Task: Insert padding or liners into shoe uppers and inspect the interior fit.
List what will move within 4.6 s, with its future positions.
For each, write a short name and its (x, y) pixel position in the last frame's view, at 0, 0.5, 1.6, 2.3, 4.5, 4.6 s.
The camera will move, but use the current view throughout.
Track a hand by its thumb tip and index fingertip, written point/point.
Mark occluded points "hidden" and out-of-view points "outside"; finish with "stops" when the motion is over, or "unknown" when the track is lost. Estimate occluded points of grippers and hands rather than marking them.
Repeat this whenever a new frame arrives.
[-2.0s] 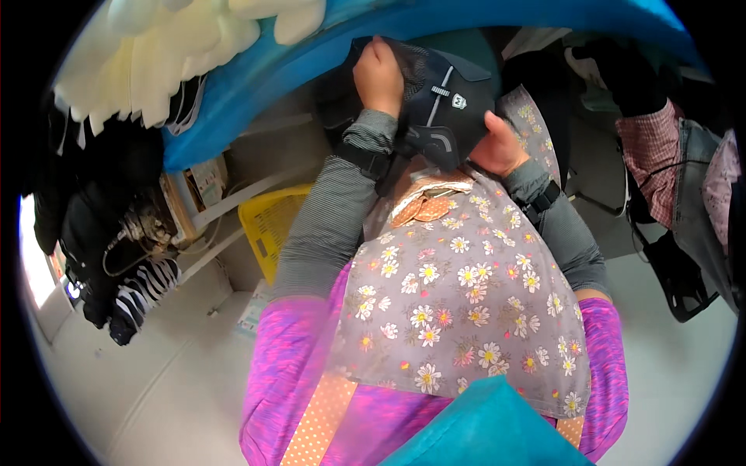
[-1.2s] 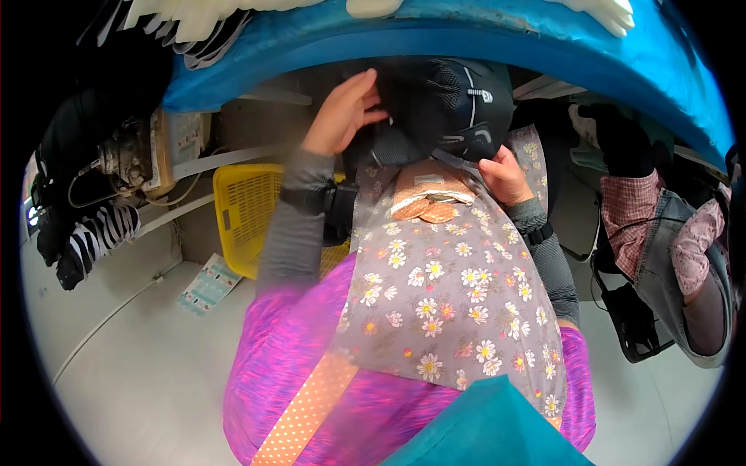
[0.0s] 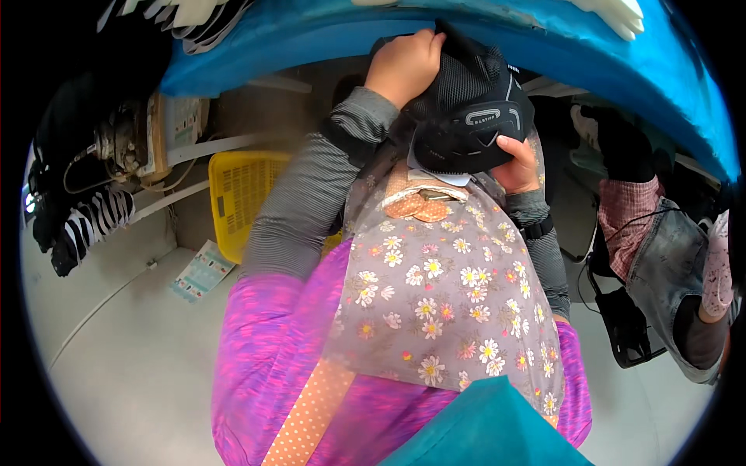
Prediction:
left hand: (439, 42)/(428, 43) (451, 56)/(441, 60) (454, 45)/(441, 55) (452, 53)/(444, 61) stops

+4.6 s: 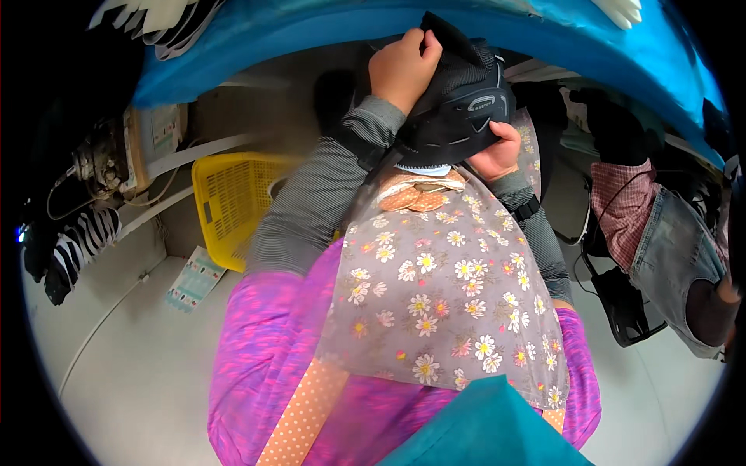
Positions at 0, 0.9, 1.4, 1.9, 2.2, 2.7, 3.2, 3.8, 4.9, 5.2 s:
black shoe upper with mesh lining: (459, 100) (466, 101) (465, 103) (460, 101) (466, 99) (483, 90) (569, 81) (660, 147) (593, 145) (578, 135)
left hand: (432, 37)/(422, 47) (431, 45)/(421, 49) (433, 45)/(424, 51) (430, 45)/(421, 49) (434, 44)/(425, 54) (425, 25)/(424, 26) outside unknown
right hand: (497, 123)/(465, 100) (494, 131)/(465, 106) (489, 128)/(462, 106) (509, 106)/(478, 93) (500, 99)/(473, 90) (571, 128)/(518, 77) (644, 203)/(623, 81) (653, 239)/(651, 126) (638, 231)/(621, 136) (633, 226)/(609, 136)

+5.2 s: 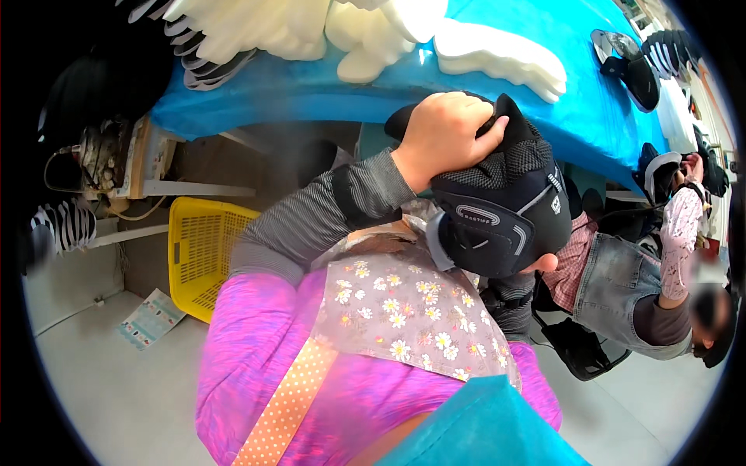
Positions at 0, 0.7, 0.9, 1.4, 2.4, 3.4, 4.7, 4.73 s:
black shoe upper with mesh lining: (499, 189) (488, 195) (483, 196) (483, 208) (472, 208) (502, 167) (492, 187) (492, 189)
left hand: (505, 124)/(479, 125) (472, 131)/(477, 139) (475, 131)/(470, 135) (471, 156)/(455, 148) (455, 233)/(453, 206) (443, 212)/(466, 199) (468, 157)/(464, 145) (469, 157)/(464, 146)
right hand: (555, 252)/(527, 188) (551, 255)/(520, 195) (549, 254)/(519, 196) (546, 257)/(514, 203) (458, 245)/(457, 221) (530, 242)/(514, 190) (559, 252)/(526, 184) (560, 253)/(526, 183)

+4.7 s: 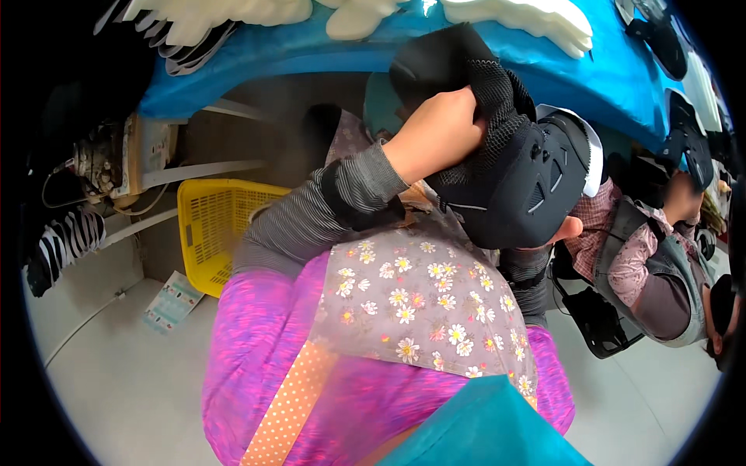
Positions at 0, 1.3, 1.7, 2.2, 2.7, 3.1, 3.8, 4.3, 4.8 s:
black shoe upper with mesh lining: (511, 154) (500, 192) (508, 188) (521, 183) (508, 177) (520, 163) (533, 157) (547, 175) (557, 176)
left hand: (483, 118)/(477, 105) (490, 136)/(484, 122) (492, 124)/(480, 127) (492, 127)/(482, 125) (487, 138)/(488, 125) (489, 123)/(481, 111) (499, 134)/(489, 113) (499, 237)/(519, 184) (500, 245)/(522, 205)

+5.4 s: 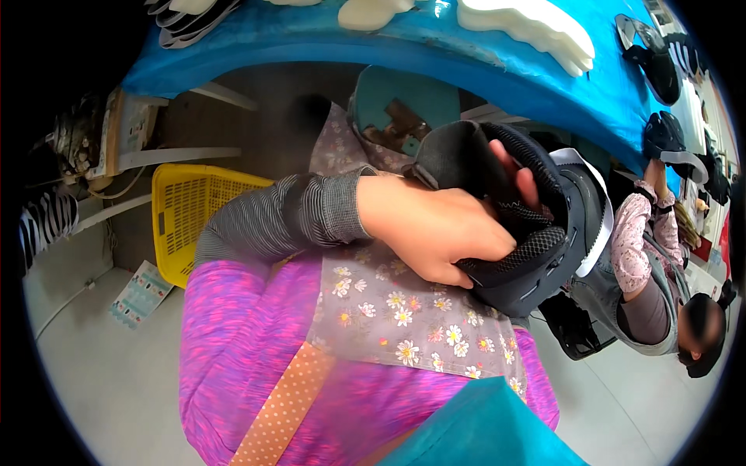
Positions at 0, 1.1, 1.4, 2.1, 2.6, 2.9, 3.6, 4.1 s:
black shoe upper with mesh lining: (530, 219) (479, 139) (467, 113) (472, 116) (431, 83) (474, 98) (494, 133) (483, 204)
left hand: (464, 283)/(503, 269) (398, 144)/(446, 108) (371, 126)/(418, 89) (380, 156)/(422, 104) (352, 142)/(353, 81) (377, 156)/(424, 88) (441, 154)/(455, 121) (494, 178)/(503, 156)
right hand: (592, 263)/(589, 190) (501, 191)/(533, 182) (503, 153)/(522, 171) (470, 165)/(489, 167) (498, 161)/(512, 161) (476, 166)/(487, 165) (497, 174)/(502, 165) (470, 207)/(473, 203)

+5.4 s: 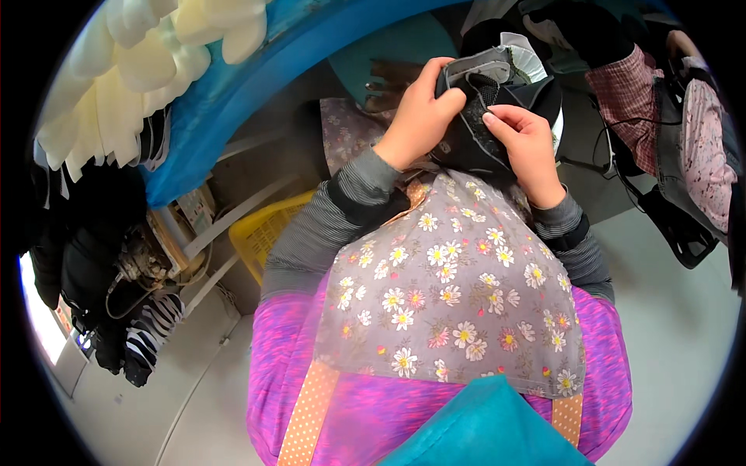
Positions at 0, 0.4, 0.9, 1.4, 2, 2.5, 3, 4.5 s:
black shoe upper with mesh lining: (495, 107) (496, 105) (495, 104) (496, 108) (464, 138) (459, 148) (451, 155) (444, 154)
left hand: (458, 93)/(457, 72) (463, 83)/(453, 66) (464, 87)/(458, 71) (469, 86)/(456, 69) (420, 136)/(412, 76) (386, 160)/(406, 95) (404, 153)/(415, 98) (351, 168)/(373, 108)
right hand: (482, 118)/(478, 114) (483, 132)/(479, 122) (481, 143)/(477, 130) (463, 146)/(478, 140) (451, 151)/(431, 135) (425, 185)/(433, 176) (430, 129)/(441, 125) (410, 164)/(434, 148)

